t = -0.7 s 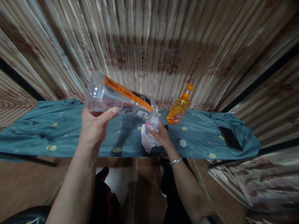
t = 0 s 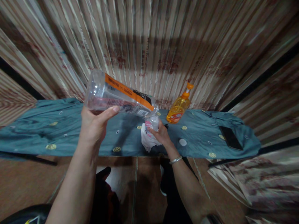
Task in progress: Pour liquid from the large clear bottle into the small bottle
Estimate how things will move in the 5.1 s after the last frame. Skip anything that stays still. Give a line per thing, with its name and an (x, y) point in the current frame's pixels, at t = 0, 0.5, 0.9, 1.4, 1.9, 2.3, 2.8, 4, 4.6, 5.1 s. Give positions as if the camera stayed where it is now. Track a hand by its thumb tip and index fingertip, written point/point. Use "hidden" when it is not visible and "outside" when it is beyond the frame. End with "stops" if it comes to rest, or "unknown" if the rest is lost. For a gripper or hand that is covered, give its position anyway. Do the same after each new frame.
large clear bottle with orange label: (119, 96) (119, 95) (119, 95) (119, 96) (119, 95) (120, 94) (120, 95) (122, 93) (122, 91) (122, 90)
left hand: (120, 107)/(110, 97) (121, 107)/(110, 98) (121, 107)/(111, 98) (121, 107)/(110, 97) (121, 107)/(110, 97) (123, 107)/(110, 99) (123, 106)/(110, 98) (124, 103)/(111, 94) (125, 102)/(112, 93) (125, 102)/(112, 89)

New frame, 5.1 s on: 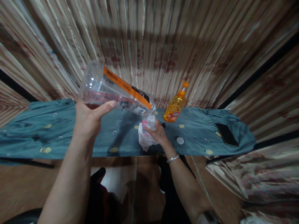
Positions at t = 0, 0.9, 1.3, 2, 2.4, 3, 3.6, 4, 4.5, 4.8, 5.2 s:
large clear bottle with orange label: (115, 91) (116, 88) (116, 86) (115, 84) (115, 83) (115, 82) (116, 82) (115, 83) (113, 90) stops
left hand: (118, 103)/(105, 90) (120, 100)/(105, 92) (120, 99)/(105, 91) (121, 96)/(103, 90) (120, 96)/(104, 89) (120, 95)/(104, 87) (123, 97)/(106, 82) (121, 98)/(103, 87) (116, 102)/(101, 97) (117, 104)/(101, 96) (116, 105)/(101, 96)

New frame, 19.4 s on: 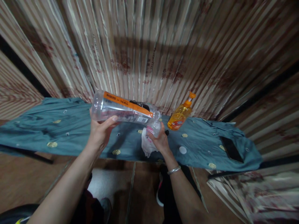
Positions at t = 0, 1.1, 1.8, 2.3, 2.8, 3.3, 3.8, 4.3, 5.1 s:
large clear bottle with orange label: (124, 110) (136, 121) (122, 116) (120, 117) stops
black bottle cap: (167, 133) (167, 133) (167, 133) (167, 133) (167, 133) (167, 132) (171, 123) (159, 117) (158, 117)
left hand: (118, 116)/(105, 105) (118, 125)/(127, 125) (131, 143)/(139, 145) (133, 141)/(138, 144) (146, 140)/(139, 132) (159, 138)/(146, 123) (159, 137)/(151, 126) stops
right hand: (148, 132)/(161, 121) (140, 128)/(155, 111) (114, 119)/(128, 106) unknown

